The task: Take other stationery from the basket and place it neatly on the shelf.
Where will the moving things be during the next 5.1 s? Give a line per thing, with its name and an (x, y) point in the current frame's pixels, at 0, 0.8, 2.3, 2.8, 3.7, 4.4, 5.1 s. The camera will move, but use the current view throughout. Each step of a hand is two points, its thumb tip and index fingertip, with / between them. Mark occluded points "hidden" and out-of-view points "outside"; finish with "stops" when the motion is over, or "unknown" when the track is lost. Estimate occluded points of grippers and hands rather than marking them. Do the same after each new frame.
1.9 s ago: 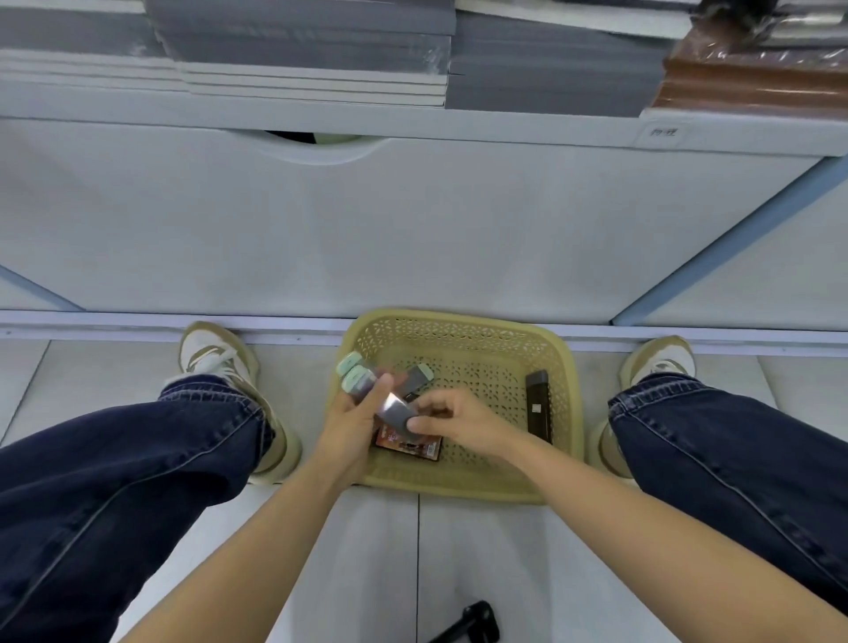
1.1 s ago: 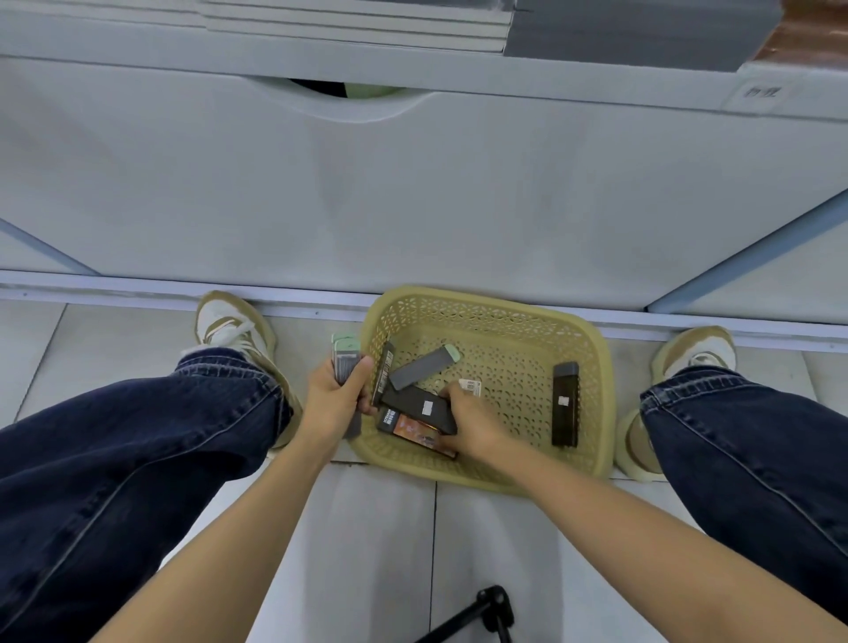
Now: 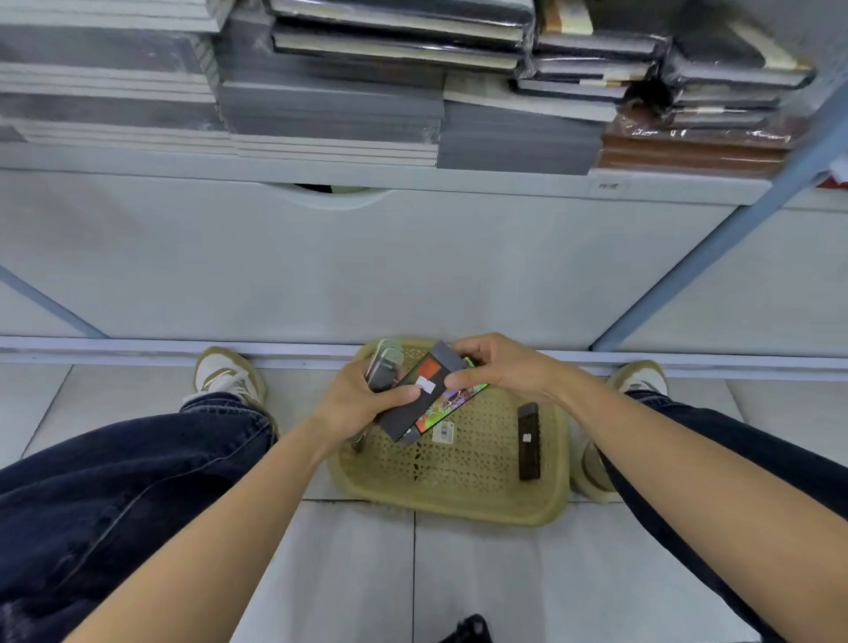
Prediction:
pair of green-capped pencil lead tubes: (383, 370) (341, 358) (164, 54) outside outside outside outside
black lead case with blue-purple holographic print: (420, 391) (401, 338) (301, 96) outside outside outside outside
black lead case with orange holographic print: (449, 402) (476, 392) (389, 177) hidden outside outside outside
left hand: (417, 392)/(403, 386) (408, 340)/(390, 367) (295, 34)/(273, 81) unknown
right hand: (447, 385)/(433, 368) (437, 312)/(407, 256) (361, 98)/outside unknown

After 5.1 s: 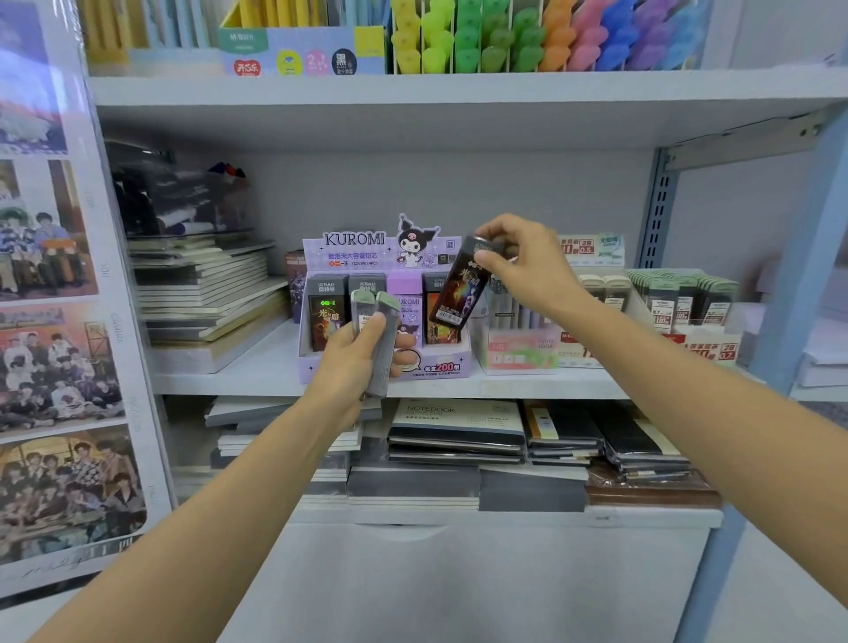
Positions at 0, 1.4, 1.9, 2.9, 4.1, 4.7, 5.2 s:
pair of green-capped pencil lead tubes: (376, 335) (425, 362) (518, 364) (753, 285) hidden hidden hidden
black lead case with blue-purple holographic print: (464, 282) (443, 311) stops
left hand: (378, 314)/(402, 324) (434, 331)/(456, 356) (496, 342)/(520, 347) (641, 369)/(645, 330) (595, 452)/(608, 438) outside outside
right hand: (476, 252)/(473, 237) (445, 317)/(439, 316) (554, 326)/(548, 304) (782, 254)/(770, 251) (650, 431)/(644, 427) outside outside

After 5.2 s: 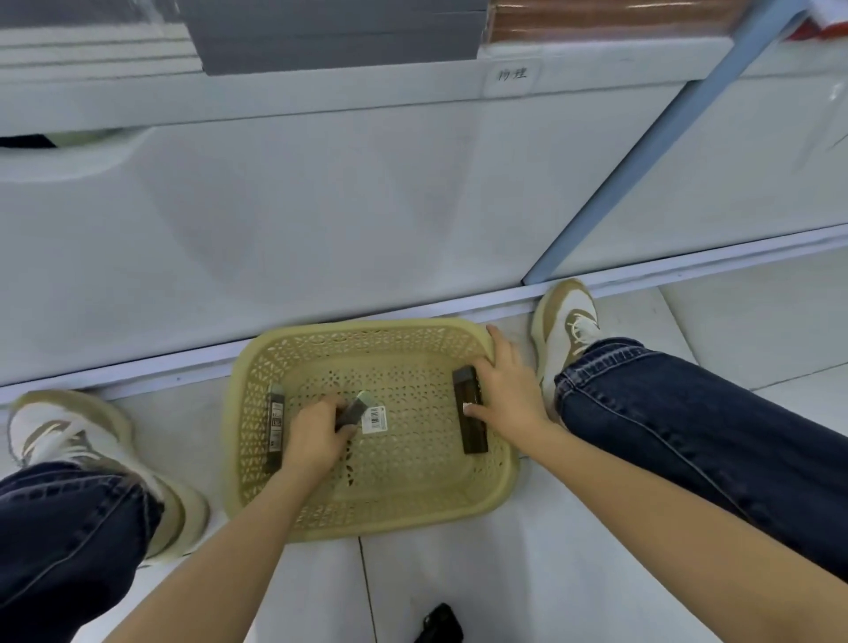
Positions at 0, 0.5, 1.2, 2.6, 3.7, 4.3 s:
black lead case with orange holographic print: (470, 410) (447, 425) (175, 410) hidden hidden hidden
gray pencil lead tube with green cap: (350, 415) (349, 411) (180, 394) (186, 75) hidden hidden
gray pencil lead tube with green cap: (274, 430) (274, 430) (274, 430) (410, 60) hidden hidden
left hand: (353, 422)/(348, 409) (359, 412)/(356, 400) (207, 389)/(212, 396) (286, 115)/(251, 81) unknown
right hand: (459, 405)/(466, 351) (441, 417)/(433, 383) (283, 397)/(280, 371) outside unknown

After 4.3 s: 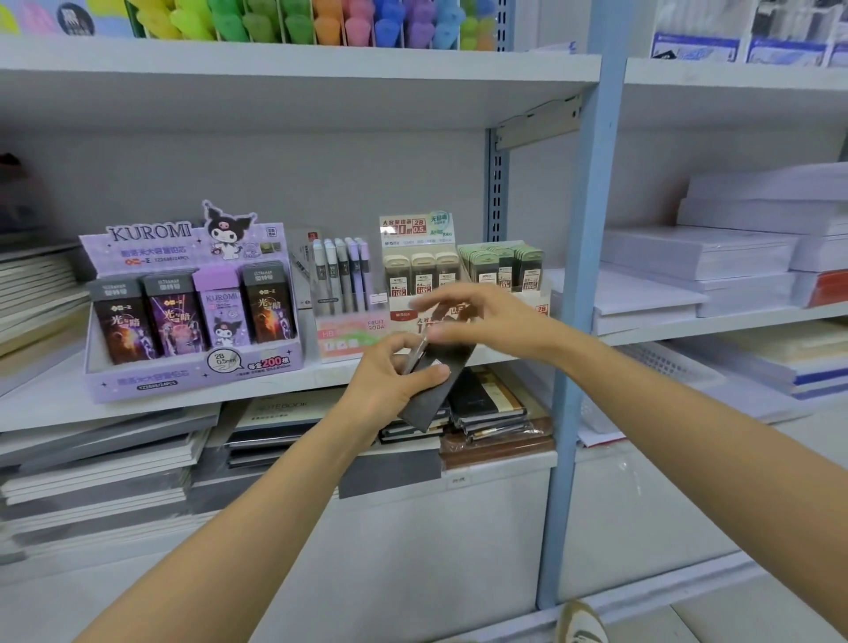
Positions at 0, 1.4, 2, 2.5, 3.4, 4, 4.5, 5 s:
black lead case with orange holographic print: (436, 379) (426, 345) (354, 344) (285, 281) (276, 305) stops
gray pencil lead tube with green cap: (416, 355) (515, 280) stops
left hand: (448, 363)/(435, 345) (435, 332)/(432, 326) (354, 332)/(360, 319) (227, 376)/(221, 333) (233, 395)/(221, 331) (274, 373)/(274, 332) (314, 358)/(296, 304) (326, 347)/(292, 291)
right hand: (428, 323)/(412, 310) (510, 256)/(510, 256) (367, 312)/(337, 280) (260, 242)/(287, 249) (244, 289)/(250, 270) (360, 328)/(357, 291) (396, 304)/(406, 270) (411, 320)/(408, 289)

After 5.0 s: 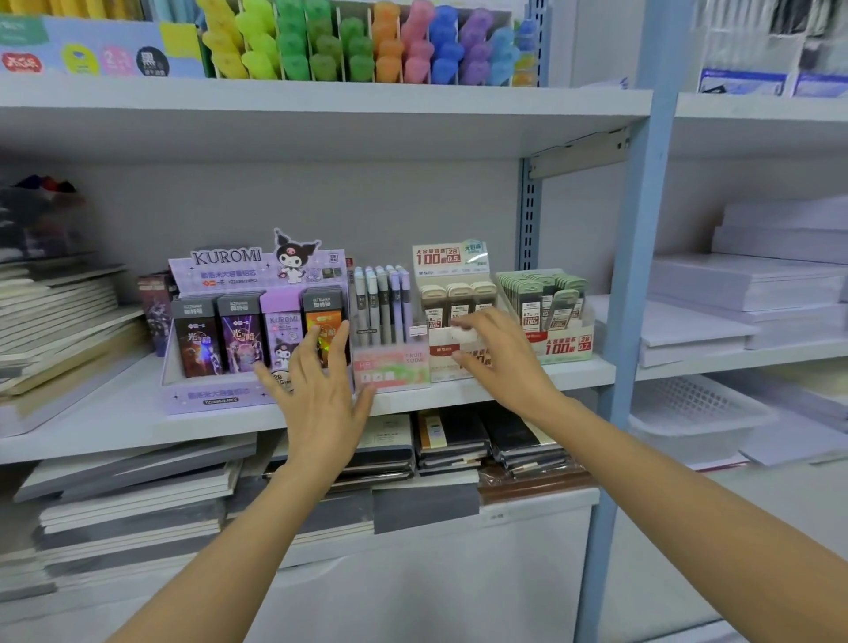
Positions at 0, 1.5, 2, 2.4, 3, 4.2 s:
gray pencil lead tube with green cap: (562, 310) (562, 310) (562, 310) (562, 310) (562, 310) (595, 258)
left hand: (368, 377)/(336, 319) (405, 392)/(379, 315) (427, 350)/(415, 297) (425, 335)/(413, 293) (528, 315)/(512, 259) (528, 316)/(524, 275)
right hand: (456, 350)/(452, 318) (519, 327)/(514, 302) (470, 337)/(463, 316) (462, 298)/(453, 276) (563, 312)/(563, 277) (603, 238)/(598, 234)

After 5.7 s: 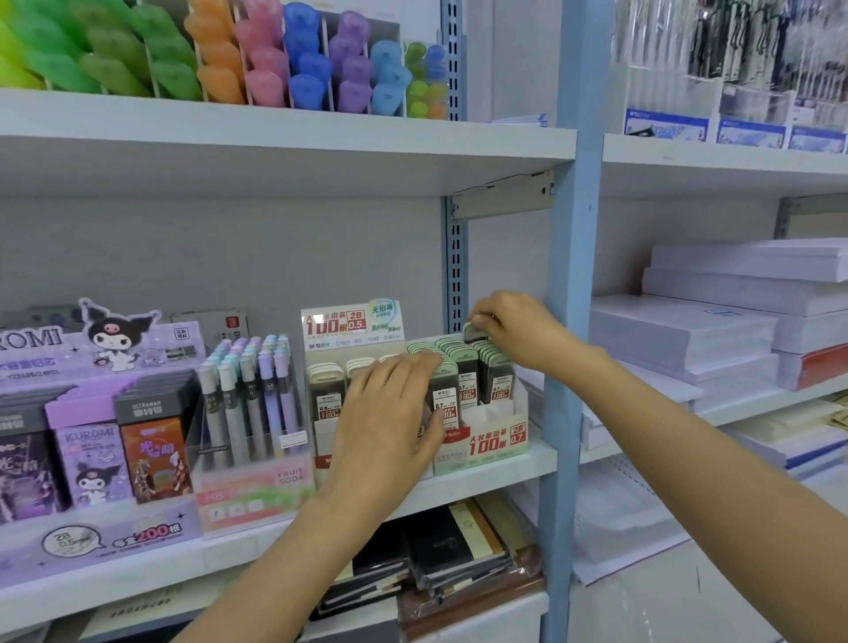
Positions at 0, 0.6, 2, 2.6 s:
left hand: (441, 413)/(435, 358) (449, 404)/(415, 332) (249, 492)/(193, 413) (154, 554)/(138, 523)
right hand: (473, 309)/(469, 324) (487, 360)/(495, 322) (321, 431)/(322, 360) (234, 494)/(217, 433)

